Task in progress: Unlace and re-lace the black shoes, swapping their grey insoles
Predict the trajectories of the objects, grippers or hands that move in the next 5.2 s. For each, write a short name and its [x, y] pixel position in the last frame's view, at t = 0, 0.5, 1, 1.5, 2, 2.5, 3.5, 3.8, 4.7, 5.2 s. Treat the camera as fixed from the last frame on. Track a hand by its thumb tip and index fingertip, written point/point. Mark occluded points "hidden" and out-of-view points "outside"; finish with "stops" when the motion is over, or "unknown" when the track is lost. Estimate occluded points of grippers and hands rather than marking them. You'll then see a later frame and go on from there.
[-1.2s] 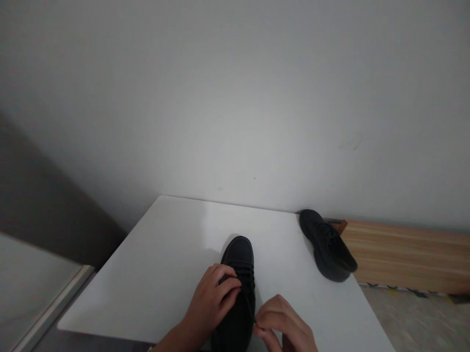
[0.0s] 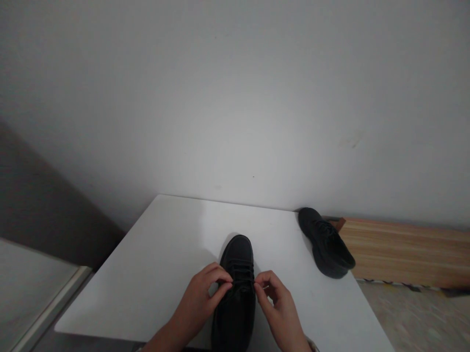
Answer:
black shoelace: [242, 279] [242, 279] [243, 277] [244, 277] [240, 276] [241, 273] [240, 270] stops
left hand: [229, 282]/[233, 286] [226, 282]/[231, 286] [229, 283]/[229, 278] [230, 279]/[232, 283] [225, 273]/[222, 283] [224, 276]/[228, 280] [223, 268]/[221, 270] [222, 276]/[210, 288] [226, 267]/[228, 270] [226, 266]/[228, 263]
right hand: [254, 281]/[254, 289] [256, 280]/[256, 287] [259, 273]/[259, 282] [256, 277]/[257, 284] [258, 278]/[253, 281] [254, 278]/[252, 282] [260, 267]/[262, 265] [259, 277]/[261, 287] [254, 269]/[254, 274] [257, 270]/[259, 273]

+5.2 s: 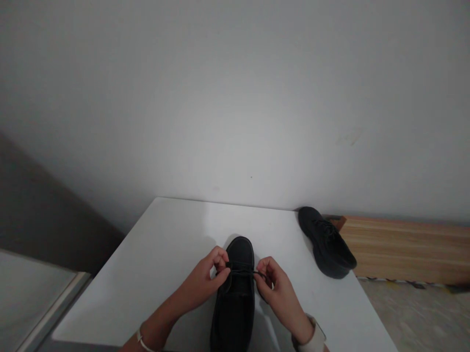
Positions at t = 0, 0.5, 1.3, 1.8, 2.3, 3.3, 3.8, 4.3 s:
black shoelace: [242, 272] [237, 269] [237, 268] [236, 268] [236, 267] [232, 263] [235, 262] [237, 262]
left hand: [226, 268]/[228, 266] [197, 259]/[200, 253] [189, 263]/[195, 258] [185, 265]/[193, 262] [183, 263]/[189, 263] [174, 265]/[183, 267] [215, 254]/[220, 255] [225, 264]/[227, 264]
right hand: [257, 272]/[259, 275] [274, 271]/[274, 267] [283, 263]/[284, 259] [287, 266]/[289, 261] [291, 265]/[294, 262] [272, 292]/[265, 286] [259, 259]/[256, 262] [250, 263]/[249, 265]

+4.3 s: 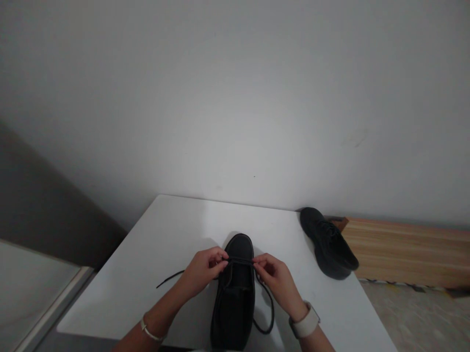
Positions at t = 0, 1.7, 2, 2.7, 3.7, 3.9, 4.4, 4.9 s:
black shoelace: [239, 261] [211, 235] [208, 221] [184, 265] [128, 270] [144, 271] [134, 284] [134, 284]
right hand: [252, 262]/[251, 264] [280, 248]/[273, 250] [272, 242]/[262, 246] [266, 249]/[255, 253] [252, 264]/[248, 263] [240, 302]/[234, 269] [240, 262]/[237, 264] [249, 251]/[251, 247]

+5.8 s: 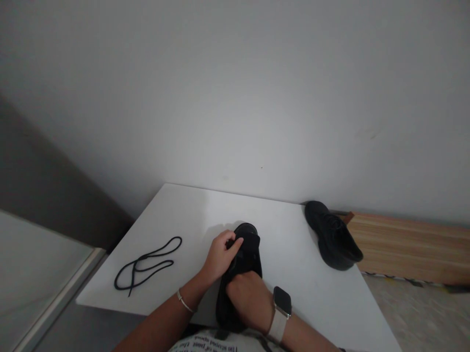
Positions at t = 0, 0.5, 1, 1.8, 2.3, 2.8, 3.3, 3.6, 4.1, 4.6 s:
black shoe: [242, 266] [242, 266] [239, 275] [239, 280] [242, 262] [242, 265] [241, 253] [239, 278] stops
grey insole: hidden hidden [244, 270] [250, 264] [254, 300] [250, 283] [241, 316] [146, 241] [150, 280] [145, 283]
left hand: [241, 238]/[235, 247] [242, 238]/[236, 247] [238, 246]/[238, 239] [251, 268]/[247, 263] [257, 324]/[258, 297] [248, 303]/[252, 302] [225, 339]/[231, 341] [111, 278]/[120, 268] [134, 315]/[134, 320] [139, 296]/[145, 294]
right hand: [235, 290]/[234, 298] [236, 290]/[233, 296] [246, 272]/[240, 270] [260, 256]/[247, 265] [258, 271]/[260, 262] [263, 268]/[259, 261] [262, 266]/[258, 253] [262, 266]/[259, 254] [258, 266]/[258, 254] [256, 266]/[257, 254]

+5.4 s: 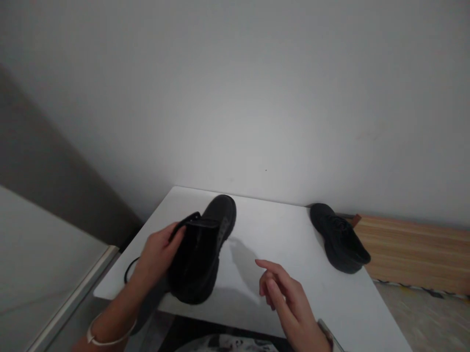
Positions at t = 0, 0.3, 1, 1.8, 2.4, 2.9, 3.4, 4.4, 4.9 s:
black shoe: [203, 248] [164, 211] [165, 209] stops
black shoe: [339, 240] [339, 240] [339, 240] [281, 257] [256, 276] stops
black shoelace: [339, 226] [339, 226] [339, 226] [339, 226] [258, 262] [260, 266] [259, 267] [257, 267] [256, 265]
left hand: [187, 226]/[192, 228] [151, 197]/[151, 198] [160, 193]/[158, 196] [239, 247]/[246, 247] [253, 271]/[255, 275] [256, 276]/[258, 277] [253, 279]/[258, 281] [245, 274]/[241, 289] [247, 267]/[248, 269]
right hand: [268, 281]/[256, 264] [291, 281]/[280, 275] [343, 273]/[344, 260] [275, 289]/[275, 288] [264, 283]/[263, 274] [272, 284]/[266, 283] [267, 288]/[262, 270] [293, 270]/[280, 283] [265, 267]/[269, 276]

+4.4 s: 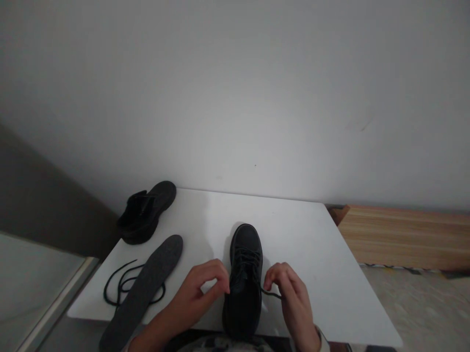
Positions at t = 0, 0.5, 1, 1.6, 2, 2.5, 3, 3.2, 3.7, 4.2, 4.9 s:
black shoelace: [248, 266] [248, 264] [247, 264] [248, 264] [247, 260] [247, 260] [249, 260] [247, 257] stops
left hand: [231, 282]/[228, 297] [235, 271]/[236, 273] [231, 274]/[236, 269] [231, 270]/[234, 270] [233, 261]/[234, 262] [234, 260]/[235, 261] [238, 263]/[235, 261] [230, 252]/[224, 251] [226, 251]/[229, 250] [235, 254]/[235, 257] [234, 249]/[229, 251]
right hand: [282, 271]/[270, 285] [254, 269]/[259, 278] [255, 270]/[257, 276] [272, 263]/[267, 263] [261, 267]/[262, 268] [257, 262]/[260, 269] [265, 257]/[267, 264] [282, 253]/[280, 263] [272, 261]/[271, 271] [257, 258]/[260, 262] [282, 246]/[283, 254]

